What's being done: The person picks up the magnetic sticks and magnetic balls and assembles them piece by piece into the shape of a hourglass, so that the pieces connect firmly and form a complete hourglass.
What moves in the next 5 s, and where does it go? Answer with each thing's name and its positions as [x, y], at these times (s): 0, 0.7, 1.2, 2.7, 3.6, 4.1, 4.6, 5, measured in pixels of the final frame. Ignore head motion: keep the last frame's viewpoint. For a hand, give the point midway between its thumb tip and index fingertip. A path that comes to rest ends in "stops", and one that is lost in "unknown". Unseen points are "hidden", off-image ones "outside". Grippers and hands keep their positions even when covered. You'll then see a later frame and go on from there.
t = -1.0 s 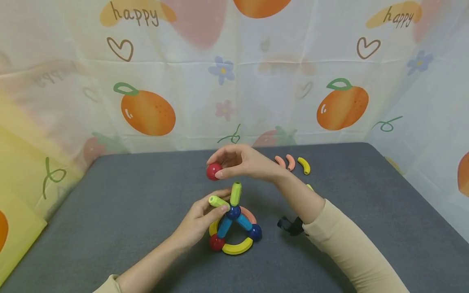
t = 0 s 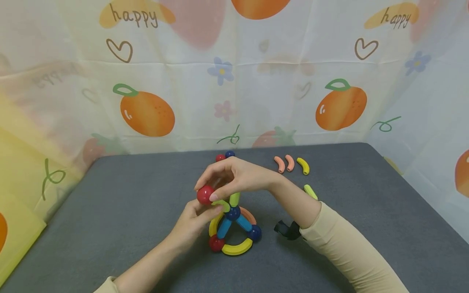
red magnetic ball: [221, 159] [221, 159] [221, 159] [220, 160] [219, 155] [221, 146] [236, 167] [238, 176]
left hand: [220, 201] [211, 191] stops
right hand: [201, 194] [207, 177] [221, 152] [214, 158] [212, 156] [214, 147] [228, 165] [232, 176]

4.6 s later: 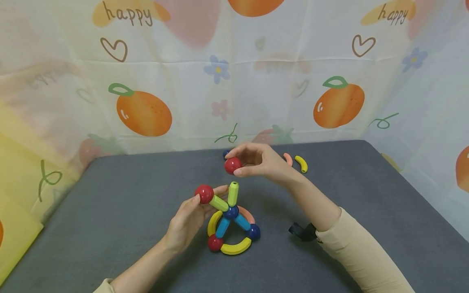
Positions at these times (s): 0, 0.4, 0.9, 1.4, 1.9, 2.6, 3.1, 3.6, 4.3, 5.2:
red magnetic ball: [233, 166] [236, 175] stops
pink curved magnetic stick: [278, 162] [278, 162] [278, 162] [278, 162] [278, 162] [278, 162] [279, 163] [276, 164] [253, 157] [204, 165]
left hand: [210, 191] [211, 192] [222, 197] stops
right hand: [225, 164] [229, 175] [231, 174] [243, 165] [269, 147] [275, 150] [273, 153] [267, 160] [242, 154] [201, 163]

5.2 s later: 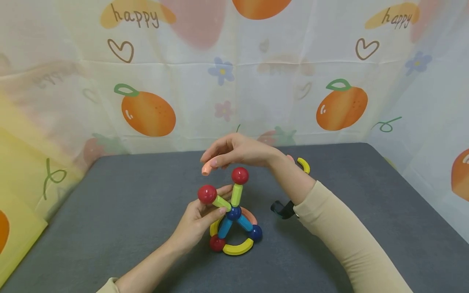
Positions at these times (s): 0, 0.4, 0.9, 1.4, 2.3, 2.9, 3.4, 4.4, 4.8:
pink curved magnetic stick: [210, 165] [211, 168] [216, 173] [216, 173] [217, 174] [220, 173] [220, 174] [218, 177] [217, 178]
left hand: [226, 197] [225, 197] [226, 197] [227, 197] [216, 187] [216, 187] [215, 189] [218, 191] [220, 193]
right hand: [204, 163] [203, 170] [210, 166] [211, 166] [216, 169] [233, 178] [230, 181] [228, 179] [229, 177]

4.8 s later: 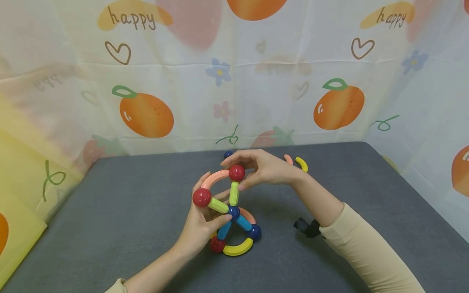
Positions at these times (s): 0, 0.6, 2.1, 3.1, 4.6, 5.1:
red magnetic ball: [236, 173] [229, 169] stops
lime green straight magnetic stick: hidden [309, 192] [309, 192] [302, 193] [236, 202] [233, 200]
right hand: [227, 176] [253, 160] [290, 154] [292, 191] [233, 200] [230, 201]

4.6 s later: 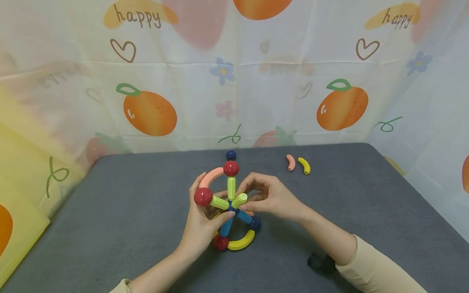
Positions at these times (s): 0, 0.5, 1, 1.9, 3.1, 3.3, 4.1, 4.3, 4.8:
dark blue magnetic ball: [231, 155] [231, 155] [231, 155] [231, 155] [237, 156] [241, 152] [248, 154] [249, 166] [244, 186]
right hand: [236, 199] [233, 200] [240, 187] [227, 149] [228, 160] [230, 154] [240, 157] [241, 169] [237, 189]

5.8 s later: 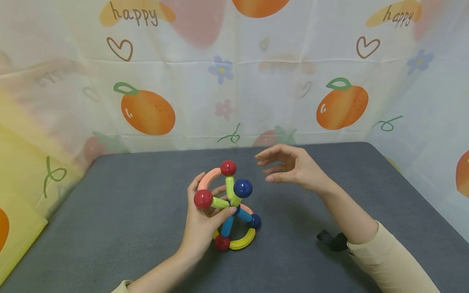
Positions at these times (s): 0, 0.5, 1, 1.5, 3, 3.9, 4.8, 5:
pink curved magnetic stick: [290, 162] [290, 162] [290, 162] [291, 163] [258, 162] [248, 169] [248, 174] [248, 174]
right hand: [258, 168] [278, 141] [283, 149] [282, 153] [251, 162] [243, 168] [243, 174] [243, 174]

